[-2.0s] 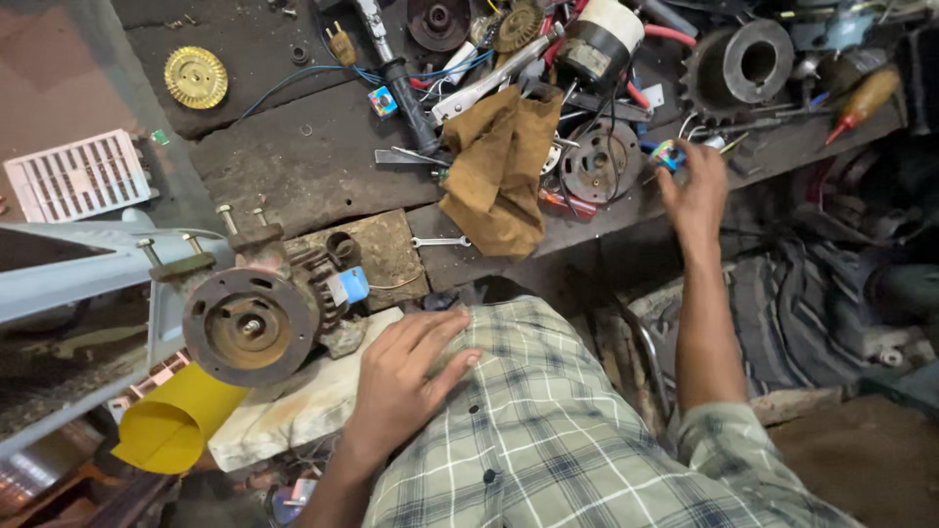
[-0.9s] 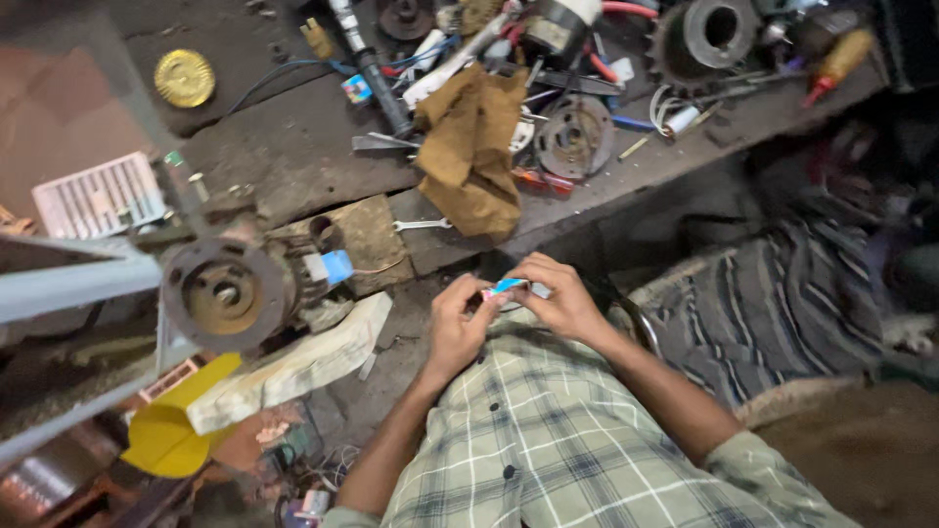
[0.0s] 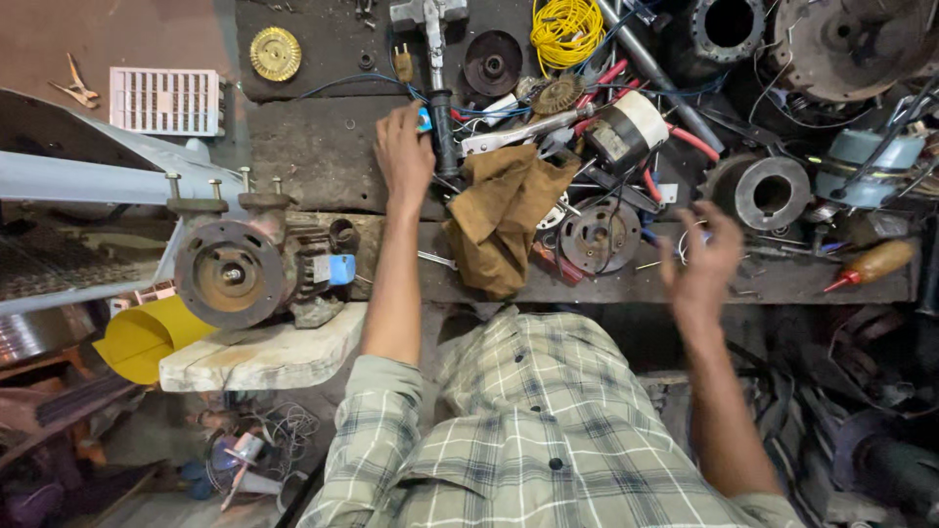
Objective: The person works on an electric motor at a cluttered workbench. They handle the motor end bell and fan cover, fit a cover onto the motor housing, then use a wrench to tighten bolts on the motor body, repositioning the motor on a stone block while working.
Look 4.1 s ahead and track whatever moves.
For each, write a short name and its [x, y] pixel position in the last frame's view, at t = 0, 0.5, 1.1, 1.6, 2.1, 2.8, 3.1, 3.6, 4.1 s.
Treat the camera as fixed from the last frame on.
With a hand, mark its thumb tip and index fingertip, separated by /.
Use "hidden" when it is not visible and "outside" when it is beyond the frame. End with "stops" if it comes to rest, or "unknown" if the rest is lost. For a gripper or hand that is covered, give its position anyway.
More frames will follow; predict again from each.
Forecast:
small blue cardboard box: [421, 120] [459, 269] [443, 286] [463, 294] [479, 294] [476, 288] [471, 272] [455, 260] [470, 263]
left hand: [422, 131]/[416, 98] [463, 292]/[454, 257] [443, 296]/[445, 273] [466, 296]/[469, 275] [477, 290]/[480, 276] [481, 290]/[481, 271] [469, 269]/[468, 253] [461, 267]/[454, 249] [467, 264]/[467, 245]
right hand: [664, 239]/[681, 211] [467, 303]/[449, 275] [454, 311]/[446, 281] [479, 308]/[479, 295] [489, 317]/[484, 288] [492, 305]/[490, 285] [493, 279]/[497, 279] [478, 286]/[477, 278] [495, 274]/[480, 259]

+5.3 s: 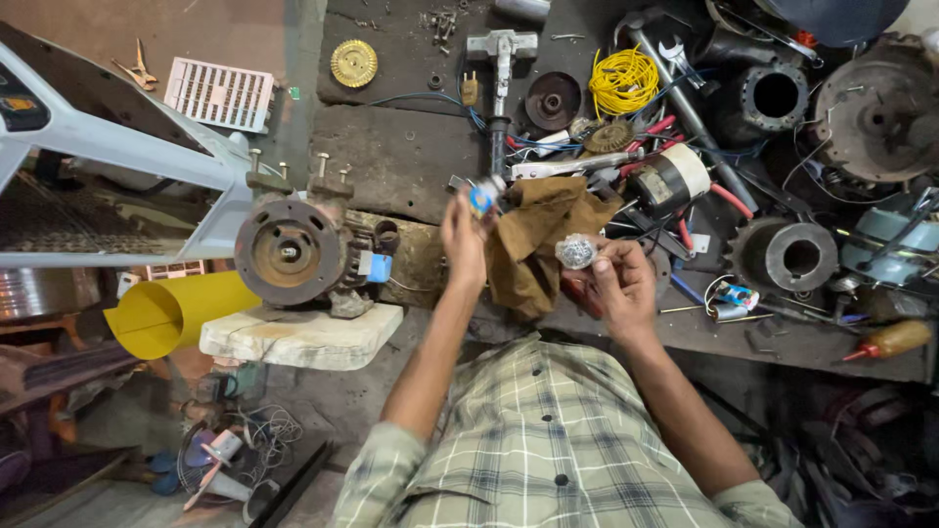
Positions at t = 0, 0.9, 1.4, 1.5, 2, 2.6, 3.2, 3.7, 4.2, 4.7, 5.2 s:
small blue cardboard box: [484, 195] [463, 154] stops
small clear plastic bag: [575, 252] [526, 268] [513, 278] [520, 282] [516, 284] [518, 284] [524, 290] [537, 293] [532, 279] [517, 285] [521, 287]
small black and silver shaft seal: [575, 254] [526, 271] [514, 280] [521, 283] [515, 284] [518, 284] [524, 291] [533, 298] [522, 292] hidden hidden
left hand: [458, 196]/[471, 186] [514, 281]/[514, 251] [488, 271]/[485, 259] [497, 280]/[493, 266] [499, 282]/[498, 281] [492, 266]/[499, 268] [523, 294]/[524, 272] [513, 294]/[516, 290] [513, 296]/[517, 282] [508, 287]/[504, 279] [507, 287]/[506, 280]
right hand: [600, 259]/[600, 256] [553, 268]/[556, 257] [537, 297]/[530, 274] [535, 304]/[539, 270] [536, 279]/[533, 274] [535, 277]/[531, 262] [542, 285]/[541, 276] [524, 318]/[524, 271] [540, 299]/[556, 254] [533, 306]/[535, 294] [534, 305]/[541, 290]

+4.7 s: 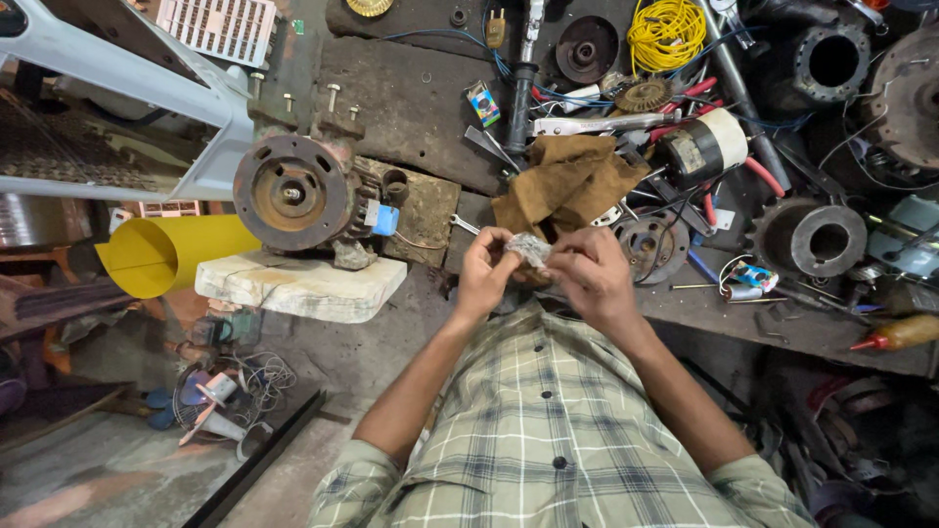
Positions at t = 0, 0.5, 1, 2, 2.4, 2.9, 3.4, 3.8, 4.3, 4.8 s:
small clear plastic bag: [530, 249] [533, 251] [551, 245] [540, 259] [550, 253] [547, 250] [534, 247] [538, 237] [539, 232] [461, 110]
small black and silver shaft seal: hidden hidden hidden hidden [555, 259] [560, 259] [554, 254] [563, 242] [579, 239] [605, 238]
left hand: [518, 251]/[515, 242] [518, 251]/[517, 243] [550, 264]/[545, 247] [539, 250]/[531, 245] [538, 238]/[531, 234] [535, 231]/[531, 226] [517, 224]/[517, 219] [518, 217]/[519, 211] [500, 205]/[508, 201] [452, 136]/[445, 130]
right hand: [546, 272]/[550, 260] [547, 271]/[556, 256] [582, 240]/[566, 227] [538, 276]/[543, 256] [534, 258]/[535, 250] [542, 258]/[537, 250] [540, 263]/[538, 250] [556, 252]/[554, 236] [596, 229]/[576, 227] [628, 234]/[610, 232]

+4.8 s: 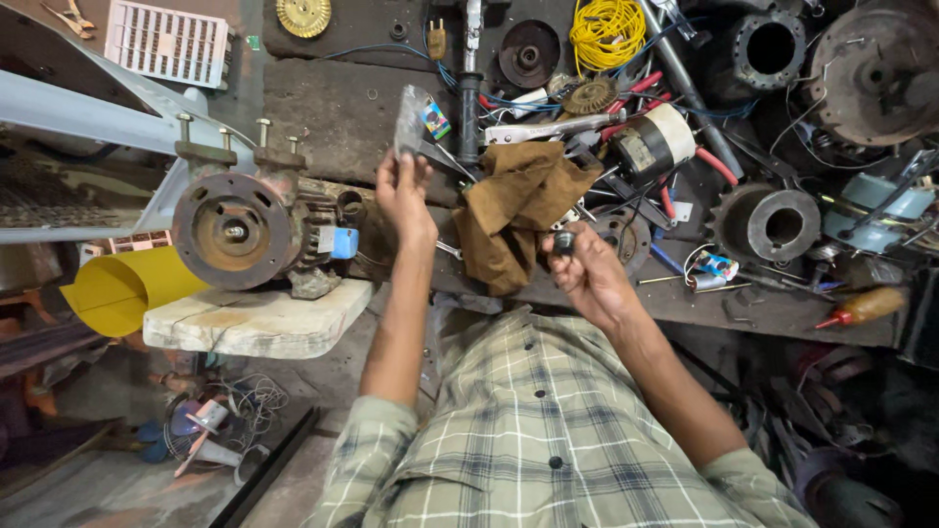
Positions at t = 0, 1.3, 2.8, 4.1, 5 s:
small clear plastic bag: [409, 123] [389, 73] stops
small black and silver shaft seal: [563, 242] [322, 300] [217, 227] [256, 230] [258, 231]
left hand: [403, 151]/[396, 144] [336, 317]/[309, 273] [217, 271]/[219, 236] [229, 241]/[241, 237] [234, 236]/[240, 235]
right hand: [585, 236]/[568, 235] [354, 301]/[343, 278] [249, 258]/[237, 237] [300, 266]/[282, 242] [304, 253]/[289, 242]

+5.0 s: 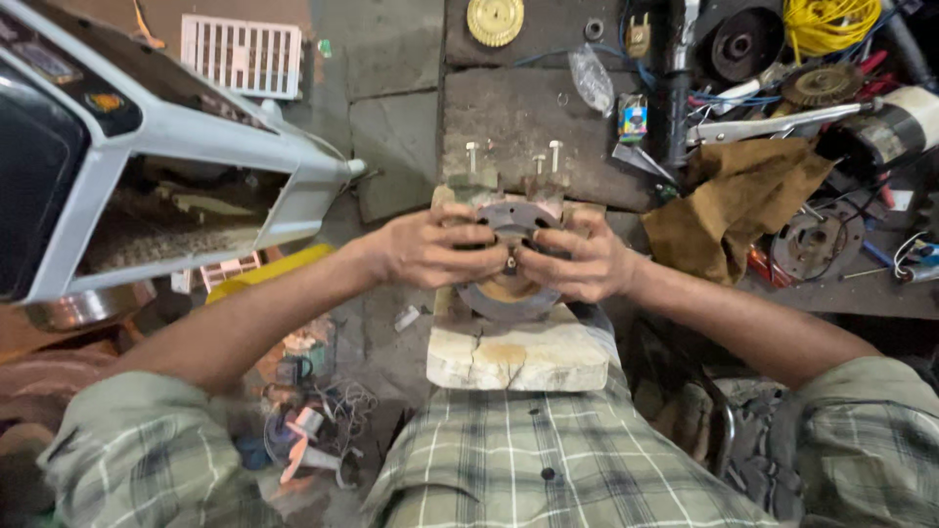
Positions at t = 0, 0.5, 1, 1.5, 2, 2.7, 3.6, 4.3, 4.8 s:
round brass impeller: [494, 18] [494, 18] [494, 18] [493, 17] [637, 213] [510, 269] [507, 259] stops
left hand: [481, 268]/[492, 267] [429, 235]/[416, 173] [460, 203]/[457, 160] [466, 205]/[455, 153] [465, 206]/[463, 158] stops
right hand: [540, 279]/[528, 269] [569, 273]/[594, 225] [572, 152]/[577, 135] [494, 58]/outside [653, 283]/[660, 170] [529, 321]/[475, 267] [535, 297]/[514, 242] [523, 303]/[507, 265] [509, 304]/[490, 247]

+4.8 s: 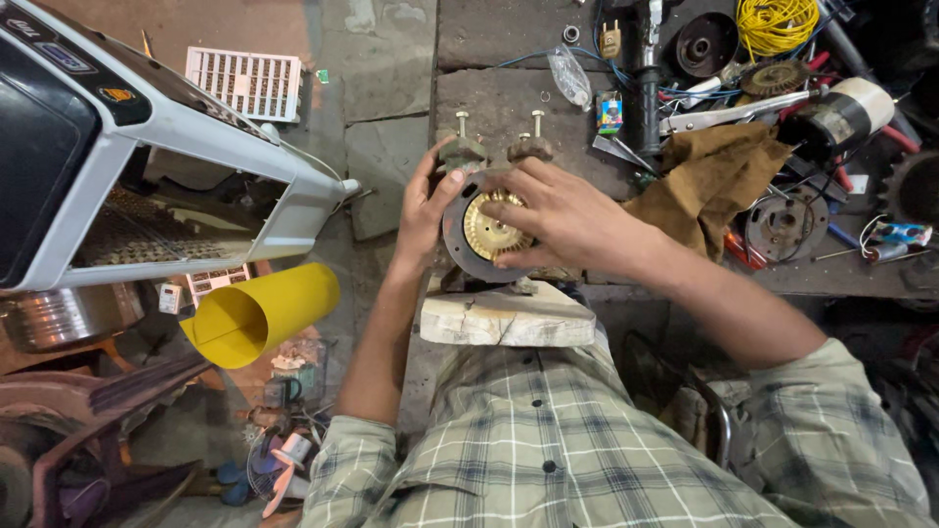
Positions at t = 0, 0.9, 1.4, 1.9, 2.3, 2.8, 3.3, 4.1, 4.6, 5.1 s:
round brass impeller: [499, 224] [500, 225] [500, 226] [499, 224] [498, 226] [494, 226] [490, 230] [443, 257] [471, 186] [601, 236]
rusty electric pump motor: [497, 223] [497, 223] [497, 223] [497, 223] [497, 223] [497, 223] [500, 225] [456, 269] [476, 187] [582, 218]
white stone slab: [508, 317] [508, 317] [508, 317] [508, 317] [508, 317] [508, 317] [501, 321] [552, 369] [561, 255] [641, 262]
left hand: [457, 174]/[456, 140] [457, 174]/[460, 142] [459, 175]/[462, 144] [459, 173]/[460, 142] [456, 176]/[458, 145] [456, 161]/[463, 158] [471, 170]/[474, 163] [359, 203]/[354, 190] [380, 152]/[360, 152] [555, 223]/[498, 217]
right hand: [501, 263]/[482, 208] [491, 227]/[505, 190] [499, 237]/[489, 193] [516, 247]/[488, 203] [528, 264]/[471, 214] [576, 282]/[561, 267] [595, 310]/[549, 307] [677, 340]/[586, 308] [713, 124]/[626, 177] [708, 132]/[679, 169]

